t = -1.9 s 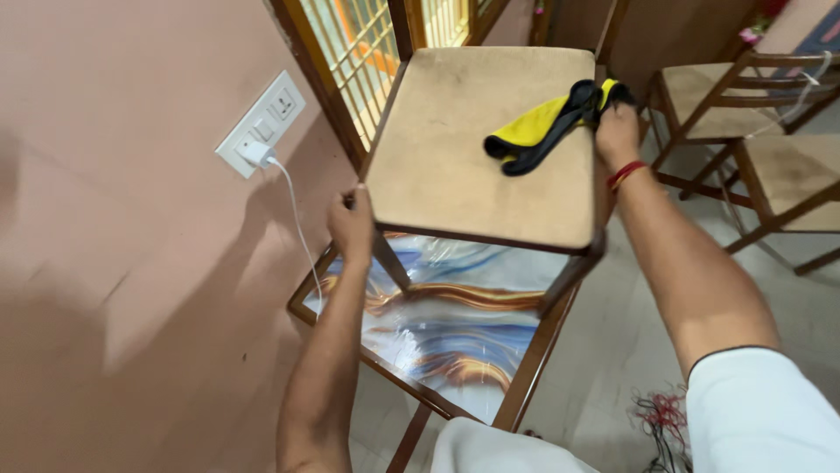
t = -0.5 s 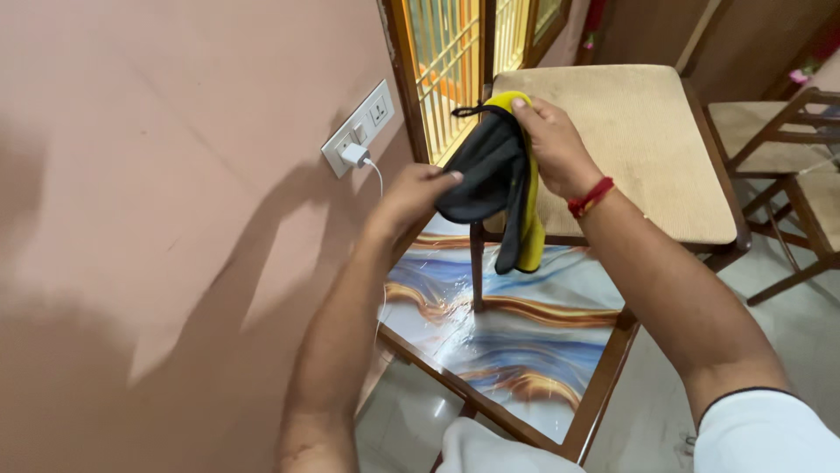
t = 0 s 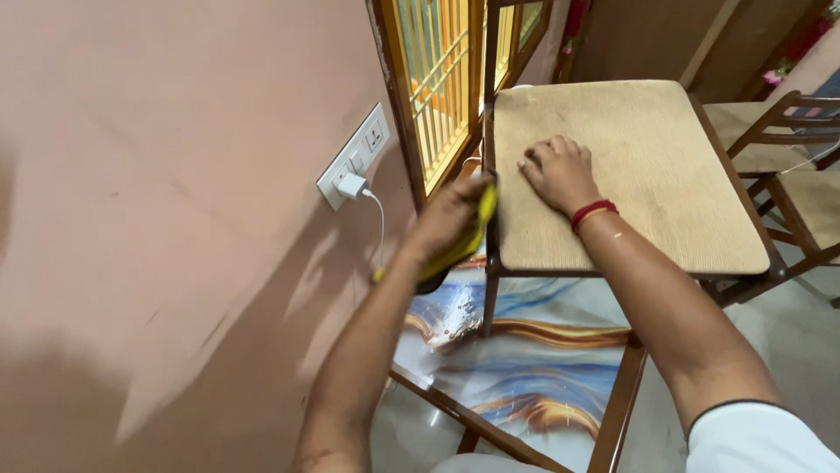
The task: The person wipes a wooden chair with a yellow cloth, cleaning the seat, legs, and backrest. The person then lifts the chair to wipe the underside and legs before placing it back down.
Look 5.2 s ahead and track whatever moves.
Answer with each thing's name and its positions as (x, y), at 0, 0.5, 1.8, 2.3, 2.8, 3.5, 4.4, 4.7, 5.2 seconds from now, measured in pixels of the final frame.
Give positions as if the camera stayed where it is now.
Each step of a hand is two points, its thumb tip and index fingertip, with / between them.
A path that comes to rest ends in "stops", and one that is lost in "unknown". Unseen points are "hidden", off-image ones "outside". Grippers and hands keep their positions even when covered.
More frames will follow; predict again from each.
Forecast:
yellow and black cloth: (462, 239) (491, 143) (485, 284) (510, 269) (512, 256) (506, 263) (543, 307) (488, 292) (510, 282)
wooden chair with beige seat: (617, 181) (624, 177) (621, 187) (611, 183) (607, 181) (601, 184) (594, 188) (585, 178) (611, 178)
left hand: (475, 212)/(491, 190) (499, 129)/(492, 107) (490, 264)/(488, 241) (524, 277)/(528, 238) (576, 266)/(602, 238) (564, 307)/(591, 284) (573, 305)/(584, 284) (522, 278)/(503, 281) (492, 211)/(472, 205)
right hand: (522, 165)/(530, 155) (521, 166)/(525, 154) (531, 181)/(534, 165) (613, 192)/(619, 176) (602, 196)/(607, 182) (641, 209)/(636, 193) (644, 198)/(638, 181) (639, 197)/(635, 178) (738, 244)/(798, 263)

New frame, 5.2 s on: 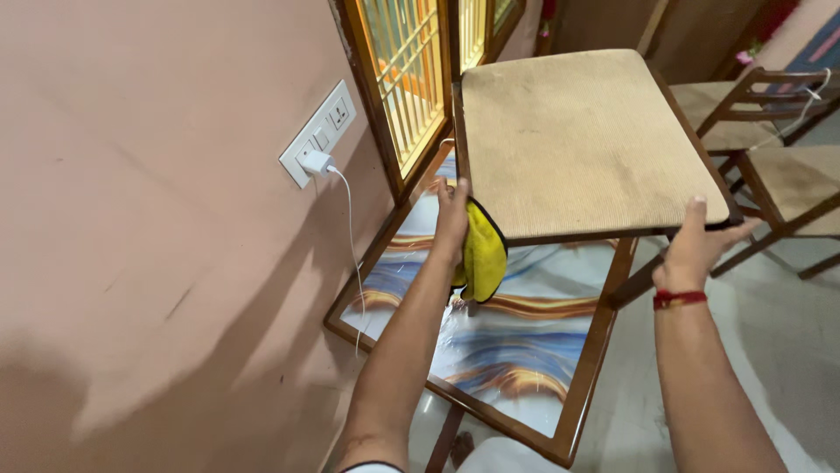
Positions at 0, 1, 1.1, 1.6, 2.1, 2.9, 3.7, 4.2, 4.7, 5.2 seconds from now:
yellow and black cloth: (482, 252) (556, 291) (548, 283) (421, 136) (435, 192) (439, 202) (532, 289) (539, 269) (550, 299) (473, 206)
wooden chair with beige seat: (577, 147) (570, 161) (567, 156) (584, 152) (583, 150) (597, 157) (588, 162) (583, 162) (585, 161) (594, 160)
left hand: (462, 182)/(444, 179) (508, 259)/(506, 242) (492, 245)/(491, 232) (435, 140)/(429, 148) (410, 154)/(411, 154) (446, 187)/(451, 188) (544, 293)/(551, 289) (546, 267)/(545, 262) (564, 289)/(562, 283) (454, 180)/(471, 180)
right hand: (695, 206)/(753, 222) (629, 157)/(646, 114) (588, 159)/(596, 119) (572, 167)/(579, 136) (573, 166)/(581, 135) (564, 153)/(572, 135) (552, 156)/(558, 142) (546, 178)/(544, 162) (546, 181)/(546, 168) (562, 188)/(558, 174)

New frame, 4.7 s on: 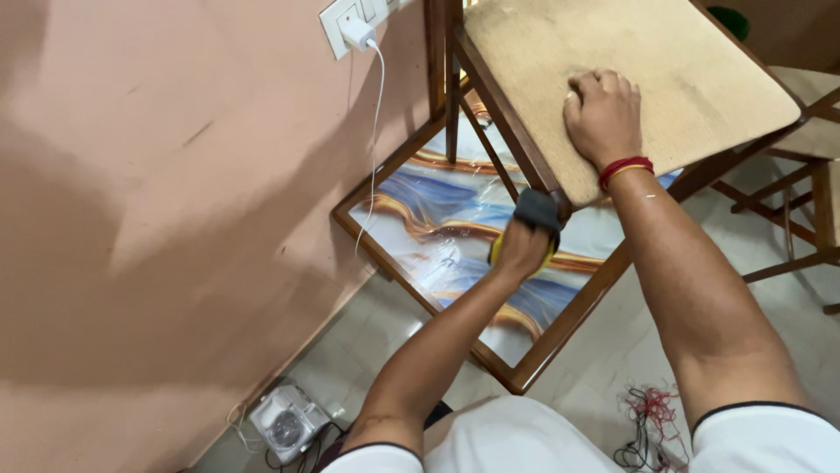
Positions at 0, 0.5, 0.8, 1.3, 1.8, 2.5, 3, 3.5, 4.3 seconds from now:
yellow and black cloth: (533, 221) (491, 119) (471, 87) (457, 47) (474, 145) (456, 97) (506, 169) (504, 192) (496, 265)
wooden chair with beige seat: (617, 81) (626, 80) (630, 68) (619, 65) (592, 65) (615, 73) (622, 87) (623, 103) (614, 95)
left hand: (549, 214)/(550, 210) (479, 85)/(497, 90) (450, 52)/(463, 47) (473, 42)/(469, 37) (458, 125)/(468, 125) (463, 90)/(470, 87) (512, 172)/(513, 159) (473, 189)/(485, 166) (481, 245)/(498, 244)
right hand: (569, 95)/(573, 82) (582, 104)/(584, 89) (587, 96)/(591, 80) (580, 78)/(589, 65) (565, 79)/(575, 62) (573, 79)/(580, 69) (577, 84)/(583, 74) (569, 76)/(574, 68) (563, 75)/(569, 63)

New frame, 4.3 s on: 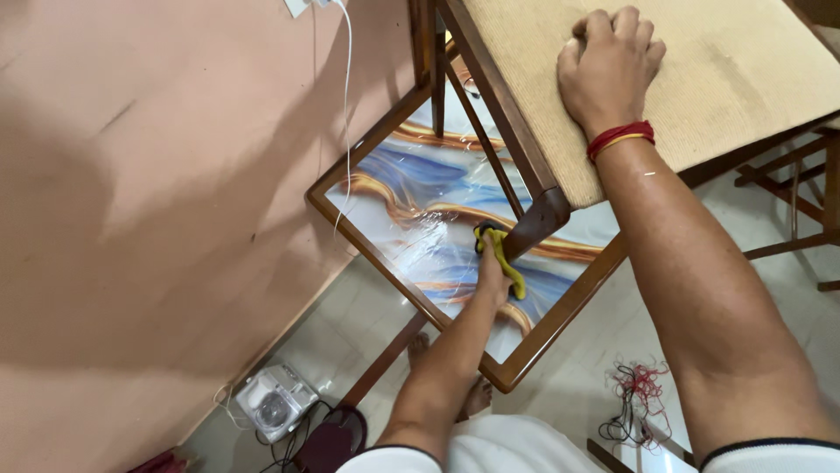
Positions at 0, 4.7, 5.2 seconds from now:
yellow and black cloth: (499, 256) hidden outside
wooden chair with beige seat: (637, 72) hidden outside
right hand: (575, 49)/(582, 33) outside outside

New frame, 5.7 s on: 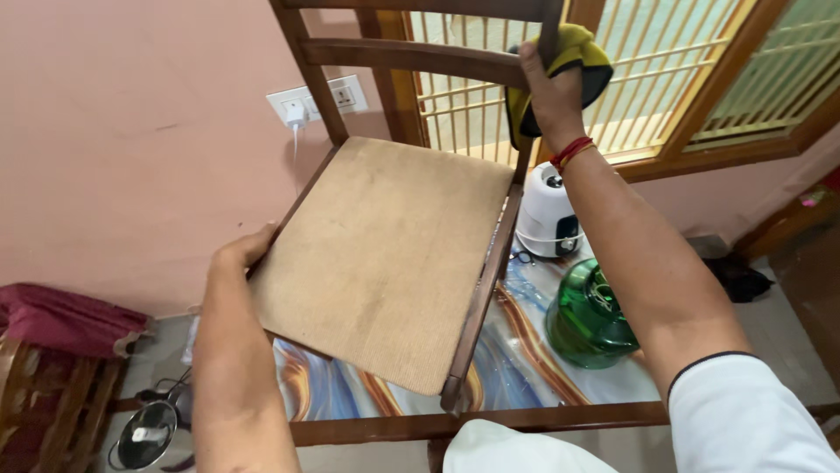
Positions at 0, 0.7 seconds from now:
yellow and black cloth: (564, 76) (572, 136)
wooden chair with beige seat: (387, 256) (357, 215)
left hand: (274, 219)/(265, 238) (310, 136)/(285, 131)
right hand: (526, 50)/(530, 46) (523, 103)/(540, 104)

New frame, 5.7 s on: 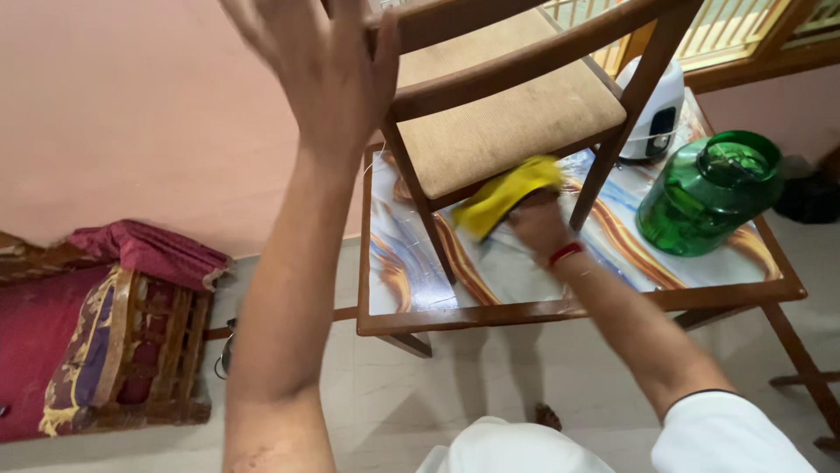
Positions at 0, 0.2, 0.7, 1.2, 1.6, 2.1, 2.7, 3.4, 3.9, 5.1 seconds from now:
yellow and black cloth: (509, 194) (622, 142) (483, 205) (652, 92) (633, 118) (627, 141) (601, 175) (484, 209) (443, 254) (440, 229)
wooden chair with beige seat: hidden (494, 109) (492, 114) (489, 108) (502, 112) (508, 112) (525, 101) (509, 109) stops
right hand: (507, 208)/(507, 181) (578, 157)/(602, 137) (481, 211)/(496, 183) (627, 108)/(656, 71) (620, 105)/(629, 95) (610, 150)/(617, 132) (585, 166)/(596, 160) (464, 213)/(461, 208) (432, 248)/(429, 227) (443, 214)/(449, 201)

